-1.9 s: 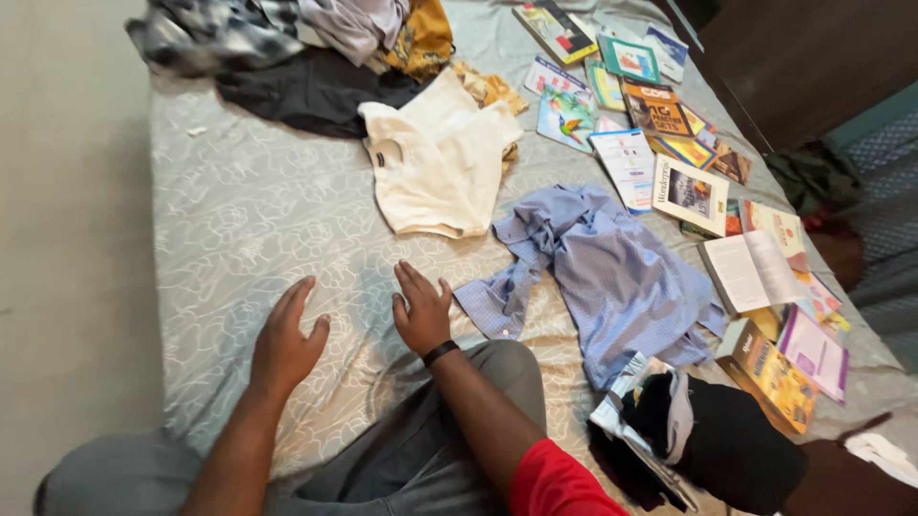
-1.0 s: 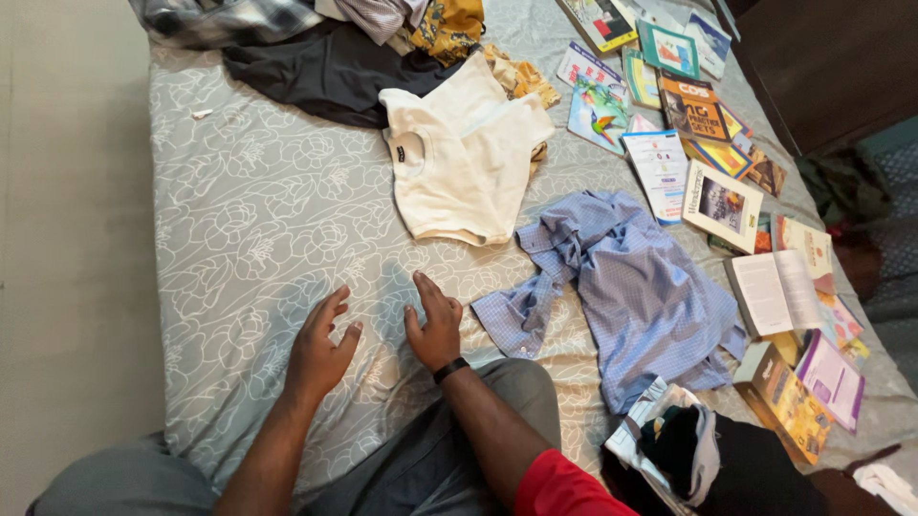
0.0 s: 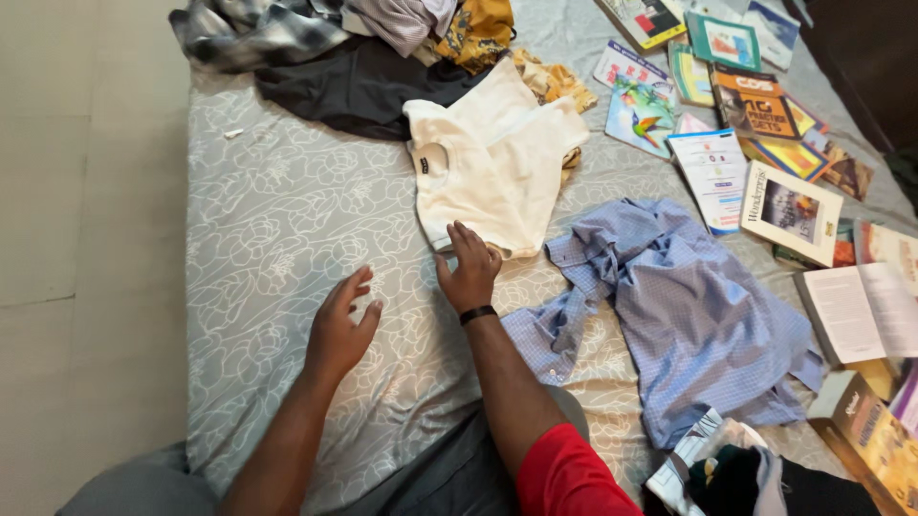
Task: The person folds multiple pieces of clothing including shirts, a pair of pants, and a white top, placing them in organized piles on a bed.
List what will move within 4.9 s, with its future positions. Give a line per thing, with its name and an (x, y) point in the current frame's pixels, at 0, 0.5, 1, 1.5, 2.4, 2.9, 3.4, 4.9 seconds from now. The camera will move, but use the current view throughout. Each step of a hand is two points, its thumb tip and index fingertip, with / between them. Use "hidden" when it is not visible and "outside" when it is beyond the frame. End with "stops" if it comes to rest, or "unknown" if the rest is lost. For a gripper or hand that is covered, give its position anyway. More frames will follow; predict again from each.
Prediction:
white top: (491, 165) (491, 165) (483, 158) (479, 160) (462, 174) (435, 192) (427, 209) (412, 255)
left hand: (378, 305)/(366, 267) (432, 217)/(413, 201) (430, 229)/(424, 241) (417, 232)/(412, 227) (353, 195)/(349, 192) (309, 237)/(309, 236) (315, 286)/(315, 286) (316, 337)/(312, 332)
right hand: (438, 260)/(451, 226) (427, 259)/(442, 230) (428, 258)/(436, 232) (422, 263)/(420, 255) (415, 285)/(412, 280) (401, 309)/(402, 301) (396, 340)/(398, 333) (408, 399)/(405, 395)

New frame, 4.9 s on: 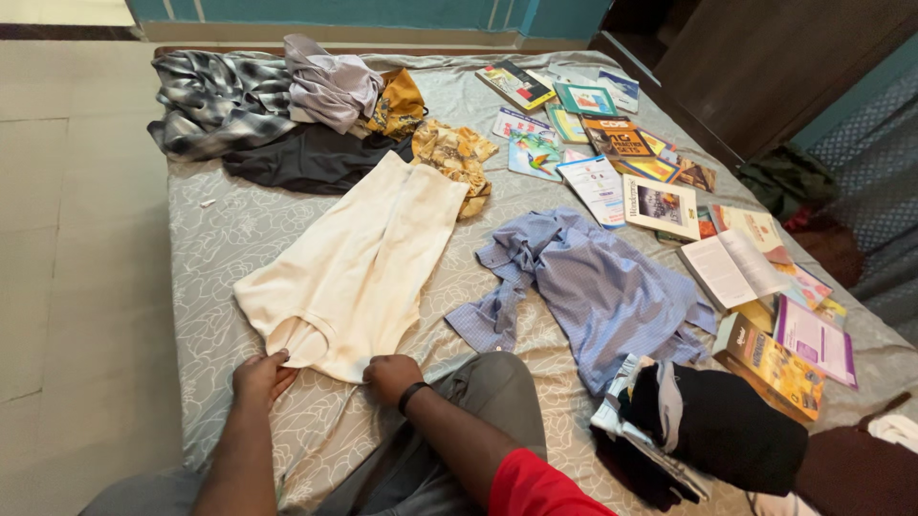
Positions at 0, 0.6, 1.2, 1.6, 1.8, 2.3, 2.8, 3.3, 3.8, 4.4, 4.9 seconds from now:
white top: (359, 269) (357, 265) (358, 266) (359, 265) (361, 263) (353, 276) (329, 298) (326, 305) (328, 302) (330, 306) (332, 312)
left hand: (285, 352)/(282, 352) (286, 336)/(284, 348) (264, 323)/(279, 348) (281, 309)/(265, 321) (281, 284)/(271, 288) (230, 319)/(219, 324) (202, 356)/(194, 362) (193, 368)/(186, 372) (225, 383)/(204, 373) (243, 390)/(211, 374) (226, 397)/(197, 388)
right hand: (373, 386)/(370, 384) (371, 378)/(368, 379) (364, 379)/(361, 374) (360, 381)/(358, 372) (361, 382)/(360, 374) (355, 396)/(358, 388) (353, 428)/(356, 416) (357, 436)/(359, 420) (365, 437)/(357, 423) (371, 437)/(361, 423) (362, 448)/(363, 438)

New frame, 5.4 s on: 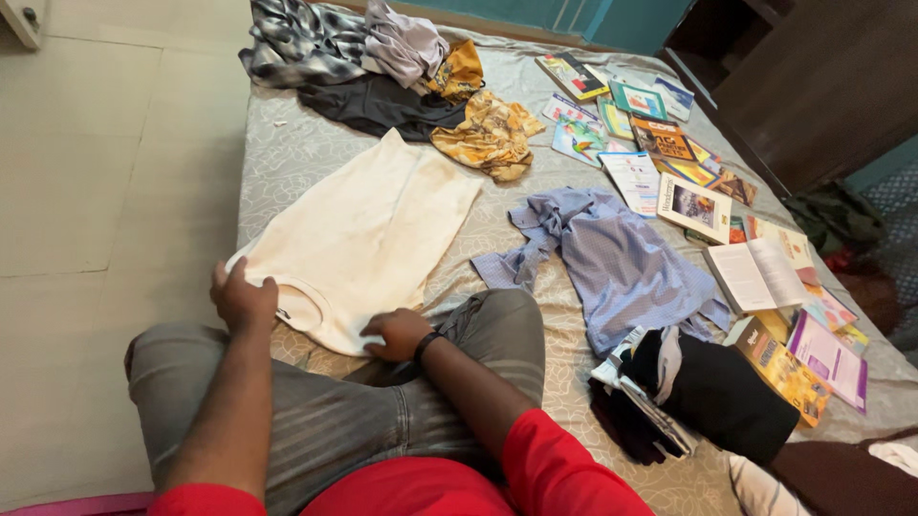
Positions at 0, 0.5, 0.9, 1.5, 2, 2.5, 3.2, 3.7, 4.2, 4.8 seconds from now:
left hand: (268, 281)/(243, 261) (326, 276)/(325, 254) (340, 263)/(341, 242) (361, 255)/(361, 235) (378, 244)/(378, 218) (369, 238)/(357, 210) (360, 236)/(342, 208) (353, 242)/(332, 215) (354, 242)/(342, 213) (379, 212)/(367, 186)
right hand: (369, 349)/(365, 337) (395, 281)/(395, 265) (409, 259)/(412, 243) (401, 249)/(404, 231) (392, 243)/(399, 223) (401, 241)/(428, 226) (416, 237)/(449, 231) (420, 241)/(455, 236) (402, 233)/(425, 209) (415, 202)/(434, 186)

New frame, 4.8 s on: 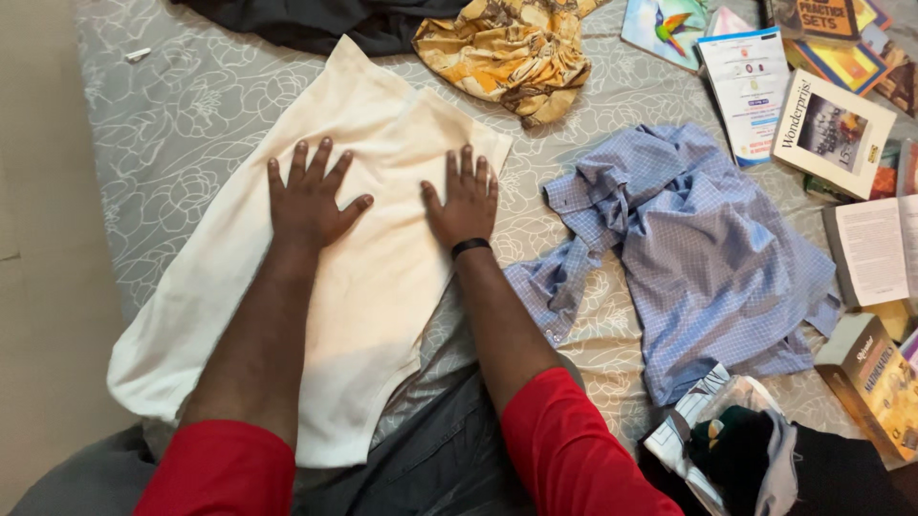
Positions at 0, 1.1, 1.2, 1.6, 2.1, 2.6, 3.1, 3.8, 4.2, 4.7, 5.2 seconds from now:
left hand: (370, 201)/(347, 152) (374, 209)/(345, 155) (375, 206)/(350, 151) (395, 129)/(376, 84) (380, 117)/(359, 70) (351, 156)/(321, 97) (329, 245)/(299, 192) (344, 314)/(331, 274) (356, 334)/(328, 282) (357, 332)/(331, 286) (369, 350)/(358, 302)
right hand: (424, 183)/(452, 147) (468, 170)/(514, 152) (464, 169)/(508, 148) (423, 160)/(440, 122) (452, 158)/(486, 135) (455, 170)/(490, 142) (451, 219)/(484, 186) (366, 308)/(371, 257) (381, 319)/(398, 267) (383, 337)/(397, 287) (386, 351)/(382, 307)

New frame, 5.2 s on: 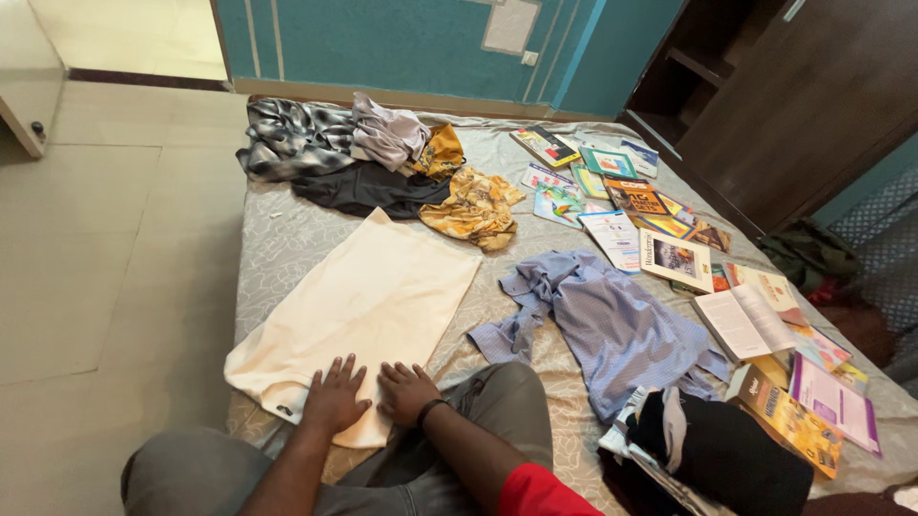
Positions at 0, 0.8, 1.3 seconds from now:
left hand: (368, 403)/(363, 366) (369, 407)/(364, 373) (364, 414)/(367, 390)
right hand: (381, 408)/(380, 375) (381, 410)/(379, 371) (370, 452)/(367, 408)

